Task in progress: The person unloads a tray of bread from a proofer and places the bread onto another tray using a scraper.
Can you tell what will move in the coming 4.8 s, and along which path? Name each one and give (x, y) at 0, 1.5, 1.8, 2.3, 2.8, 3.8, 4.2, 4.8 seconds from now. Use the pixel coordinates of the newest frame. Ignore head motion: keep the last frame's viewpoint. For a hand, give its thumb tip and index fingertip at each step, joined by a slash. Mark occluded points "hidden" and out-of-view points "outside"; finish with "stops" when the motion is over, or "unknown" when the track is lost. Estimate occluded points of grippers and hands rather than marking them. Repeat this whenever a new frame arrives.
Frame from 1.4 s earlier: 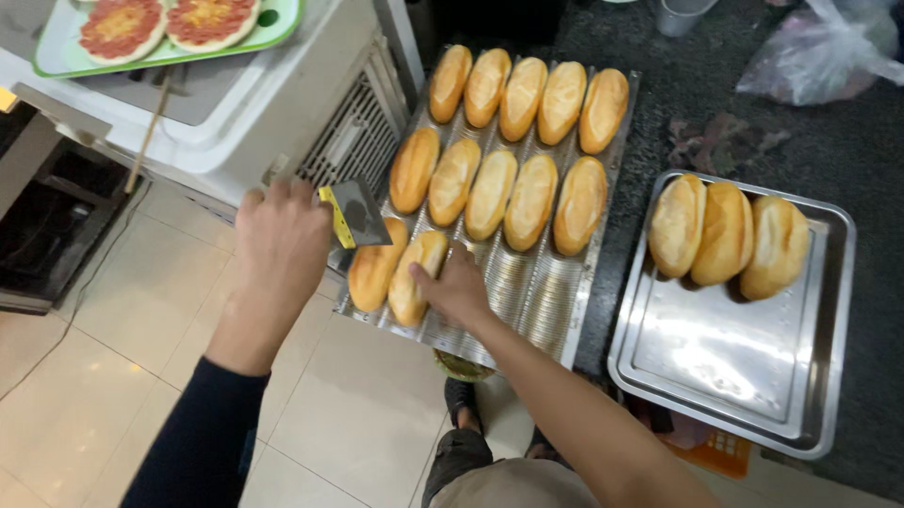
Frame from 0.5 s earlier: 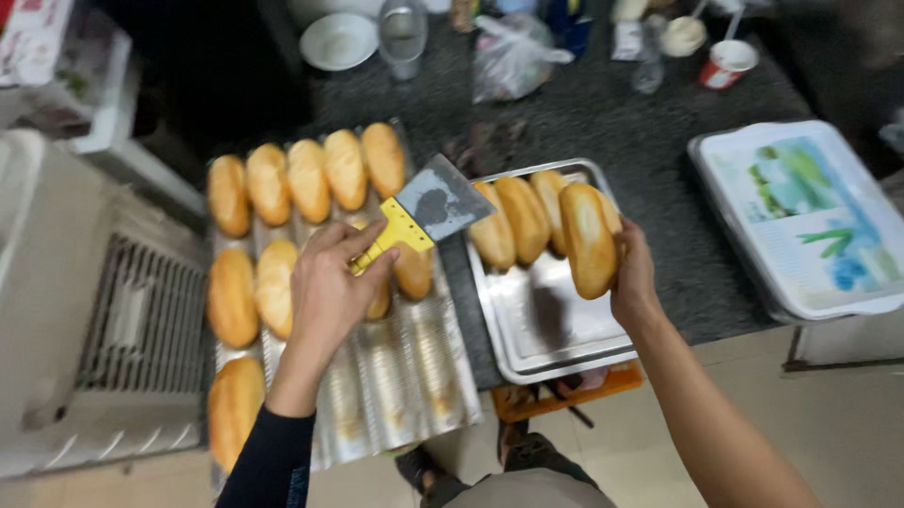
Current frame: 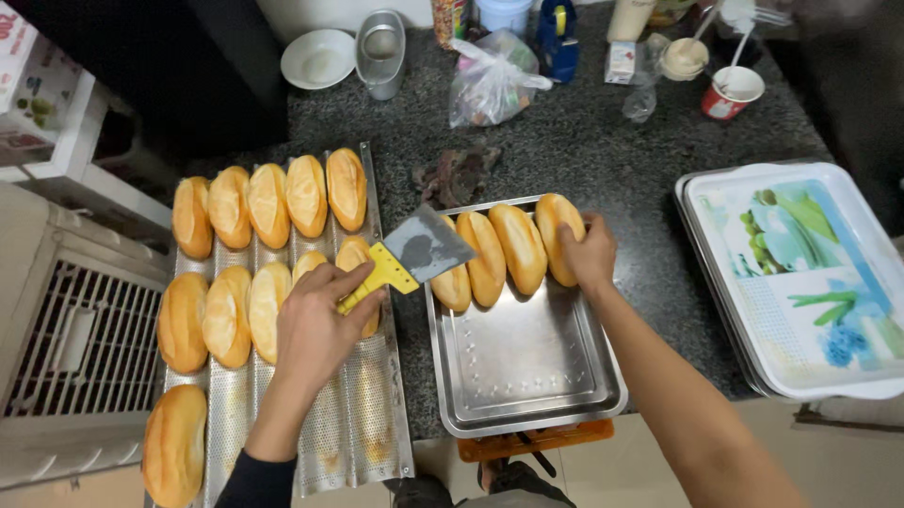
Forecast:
yellow-handled metal scraper: (407, 258) (119, 445) (134, 440) (129, 404) (270, 315) (307, 286) (299, 267) (348, 212)
golden bread roll: (561, 237) (546, 261) stops
golden bread roll: (174, 444) (178, 426) (179, 430) (271, 361) (486, 245) (460, 254) stops
golden bread roll: (357, 268) (357, 268) (357, 268) (357, 268) (357, 268) (367, 271) (373, 264) (520, 242)
left hand: (382, 295)/(369, 264) (90, 446)/(85, 447) (111, 435)/(111, 434) (75, 425)/(87, 407) (236, 344)/(235, 311) (279, 280)/(275, 281) (260, 265)/(261, 260) (315, 240)/(318, 209)
right hand: (561, 223)/(582, 213) (195, 430)/(238, 347) (189, 429)/(237, 346) (273, 365)/(329, 305) (475, 245)/(523, 203) (364, 288)/(394, 241) (382, 268)/(422, 216) (525, 236)/(557, 210)

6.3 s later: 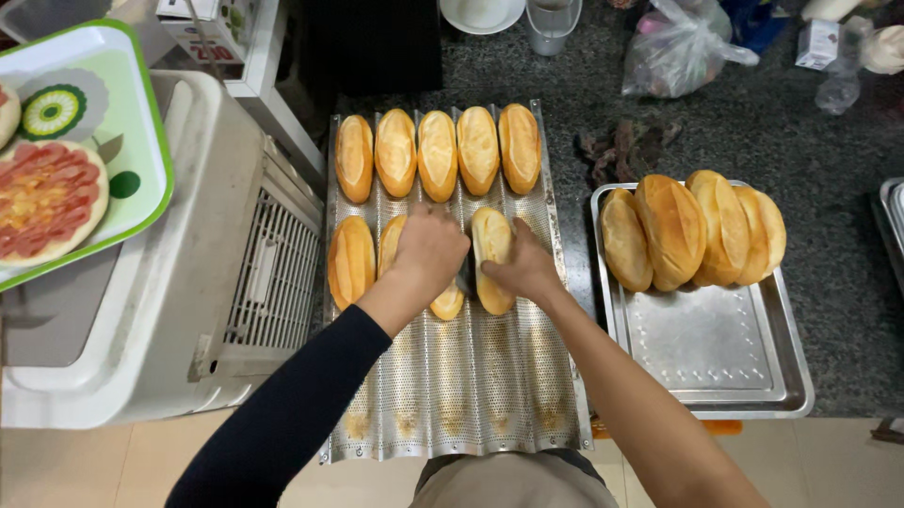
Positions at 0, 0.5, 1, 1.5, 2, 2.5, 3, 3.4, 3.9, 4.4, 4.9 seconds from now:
yellow-handled metal scraper: hidden (527, 204) (640, 195) (551, 199) (392, 281) (405, 270) (419, 270) (430, 269) (442, 269) (559, 309) (471, 310)
golden bread roll: (493, 260) (641, 202) (754, 216) (793, 192) (791, 234) stops
golden bread roll: (446, 299) (446, 299) (446, 299) (446, 299) (451, 271) (450, 270) (448, 268) (449, 269) (521, 275) (665, 354) (664, 374)
left hand: (449, 250)/(444, 248) (485, 224)/(493, 195) (594, 221)/(597, 185) (515, 229)/(509, 192) (346, 280)/(347, 278) (375, 266)/(372, 264) (411, 268)/(408, 261) (422, 276)/(418, 272) (406, 270)/(410, 262) (520, 321)/(531, 296) (434, 338)/(435, 311)
right hand: (484, 267)/(522, 215) (635, 216)/(687, 154) (736, 218)/(784, 180) (767, 191)/(838, 165) (431, 273)/(468, 225) (436, 281)/(478, 222) (438, 275)/(480, 223) (440, 275)/(478, 226) (523, 284)/(544, 233) (662, 354)/(679, 310) (654, 321)/(668, 297)

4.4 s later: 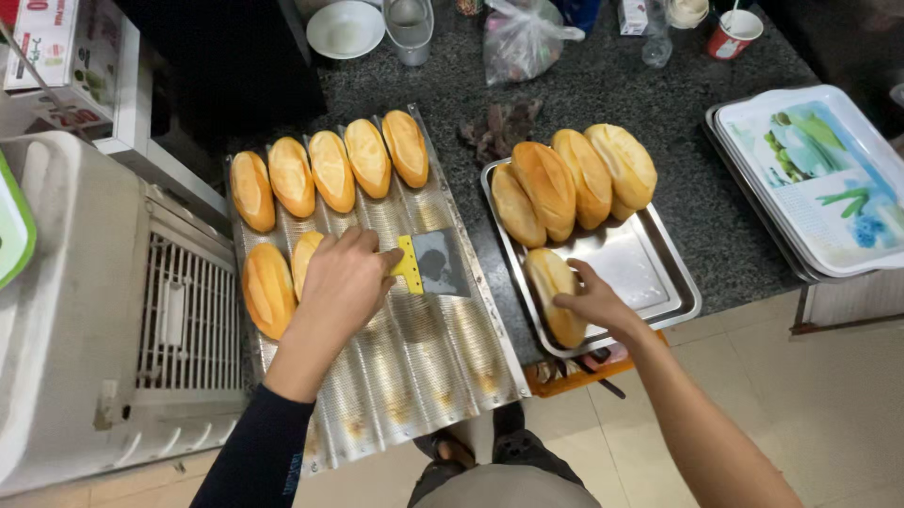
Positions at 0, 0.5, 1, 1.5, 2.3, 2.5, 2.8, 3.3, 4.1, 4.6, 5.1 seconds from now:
yellow-handled metal scraper: (424, 264) (342, 278) (235, 308) (263, 298) (286, 286) (267, 239) (381, 219) (472, 240) (261, 278) (239, 297) (222, 314)
golden bread roll: (555, 296) (538, 310) stops
golden bread roll: (305, 260) (305, 260) (291, 283) (287, 287) (320, 271) (377, 236) (569, 231) (581, 287) (574, 297) stops
golden bread roll: (268, 291) (268, 291) (268, 291) (268, 291) (268, 291) (268, 291) (268, 291) (268, 291) (268, 291) (240, 293) (236, 288)
left hand: (392, 281)/(397, 258) (311, 308)/(307, 284) (202, 303)/(199, 307) (240, 278)/(235, 279) (254, 277)/(257, 273) (223, 257)/(232, 244) (348, 248)/(350, 213) (436, 264)/(441, 232) (214, 297)/(219, 284) (154, 305)/(149, 306) (174, 288)/(171, 285)
right hand: (555, 298)/(568, 260) (533, 267)/(544, 246) (295, 282)/(322, 232) (294, 302)/(323, 237) (322, 278)/(357, 222) (397, 241)/(418, 187) (588, 247)/(611, 186) (577, 283)/(593, 253) (480, 244)/(495, 216) (233, 301)/(267, 246) (231, 306)/(264, 228)

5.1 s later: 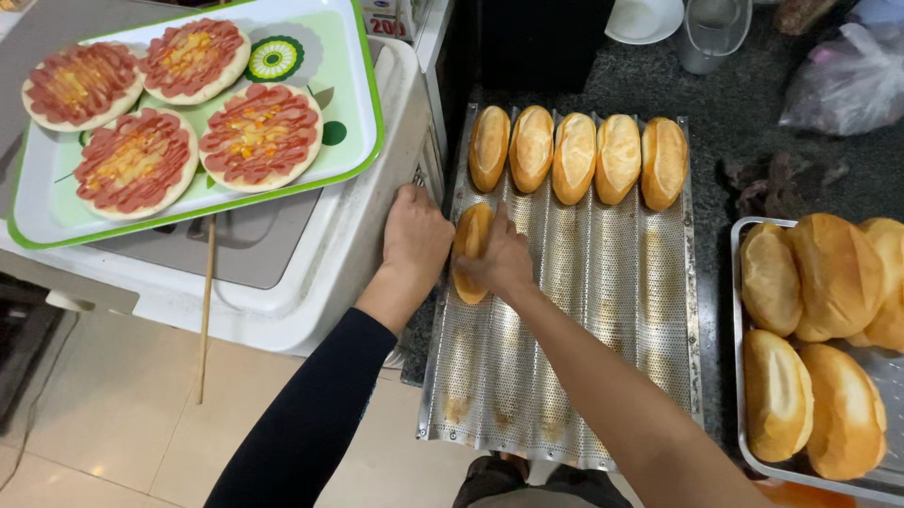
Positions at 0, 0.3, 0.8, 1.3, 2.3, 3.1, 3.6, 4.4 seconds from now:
yellow-handled metal scraper: (468, 275) (447, 277) (451, 277) (567, 229) (814, 332) (581, 193) (567, 171) hidden
golden bread roll: (472, 251) (473, 249) (479, 253) (636, 248) (855, 398) (869, 395) stops
golden bread roll: (664, 162) (664, 162) (664, 162) (664, 162) (664, 162) (664, 162) (602, 176) (588, 184)
left hand: (432, 234)/(424, 229) (437, 239)/(430, 235) (438, 247)/(433, 247) (524, 228)/(536, 214) (764, 345)/(781, 309) (542, 194)/(550, 181) (538, 163)/(533, 163) (563, 170)/(554, 172)
right hand: (456, 266)/(509, 201) (458, 261)/(512, 201) (467, 263)/(517, 205) (623, 246)/(670, 203) (903, 376)/(887, 369) (671, 180)/(702, 161) (589, 176)/(626, 146) (588, 177)/(624, 148)

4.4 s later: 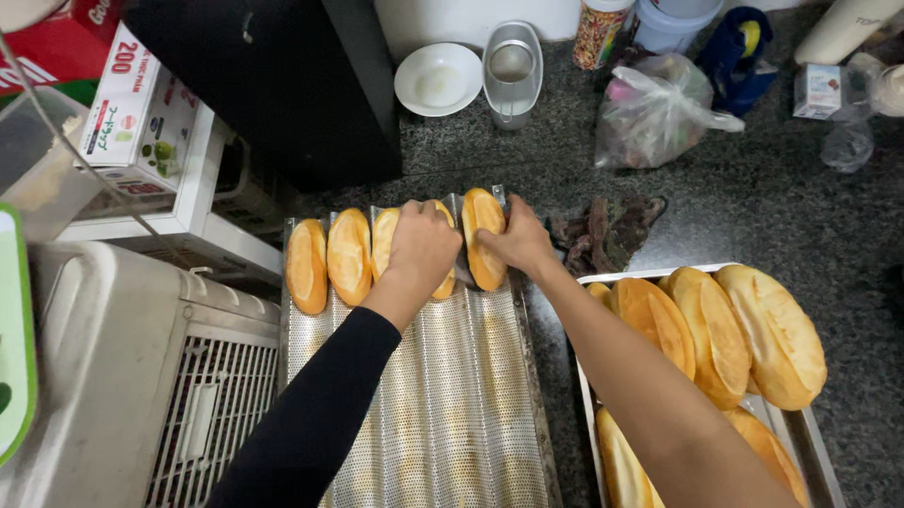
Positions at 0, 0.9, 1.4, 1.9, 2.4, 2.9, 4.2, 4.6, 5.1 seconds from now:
yellow-handled metal scraper: hidden (711, 330) (745, 404) (596, 335) (369, 274) (383, 266) (606, 389) (455, 310) (341, 260)
golden bread roll: (483, 238) (899, 432) (829, 461) (835, 454) stops
golden bread roll: (442, 254) (442, 254) (442, 254) (442, 254) (442, 254) (448, 244) (707, 489) (711, 464) (711, 464)
golden bread roll: (386, 237) (386, 237) (386, 237) (386, 237) (386, 237) (386, 237) (386, 237) (386, 237) (415, 240)
left hand: (441, 240)/(434, 241) (634, 347)/(656, 301) (685, 415)/(694, 369) (546, 361)/(553, 316) (331, 294)/(329, 270) (347, 264)/(347, 263) (554, 406)/(560, 364) (411, 336)/(408, 296) (299, 254)/(303, 250)
right hand: (481, 233)/(518, 193) (900, 435)/outside (829, 449)/(849, 423) outside (475, 241)/(509, 209) (440, 257)/(486, 207) outside/(765, 474) (706, 453)/(800, 408) (412, 241)/(450, 199)

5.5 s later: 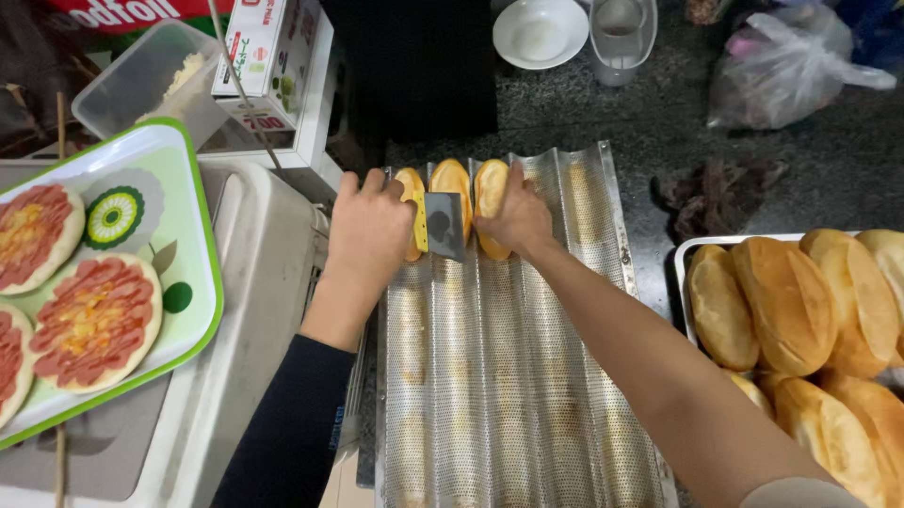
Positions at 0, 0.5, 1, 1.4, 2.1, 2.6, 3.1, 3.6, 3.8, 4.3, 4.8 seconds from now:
yellow-handled metal scraper: (436, 224) (462, 229) (468, 239) (474, 214) (792, 311) (751, 339) (585, 268) (371, 220) (375, 224) (396, 237) (401, 217)
golden bread roll: (492, 207) (488, 204) (491, 204) (507, 198) outside (873, 447) (867, 439) stops
golden bread roll: (451, 186) (451, 186) (451, 186) (451, 186) (451, 186) (451, 186) (451, 186) (428, 206) (428, 205) (423, 208) (446, 197)
left hand: (398, 221)/(398, 220) (442, 199)/(435, 198) (450, 209)/(444, 208) (439, 204)/(436, 202) (719, 327)/(742, 284) (690, 355)/(710, 310) (534, 293)/(543, 252) (340, 205)/(338, 209) (345, 212)/(345, 210) (373, 198)/(369, 195) (370, 199)/(370, 195)
right hand: (474, 226)/(520, 162) (472, 223)/(522, 158) (476, 223)/(525, 160) (491, 209)/(528, 156) outside (865, 431)/outside (895, 366)/outside (425, 206)/(461, 163) (410, 222)/(455, 172) (407, 229)/(455, 171) (431, 204)/(473, 162)

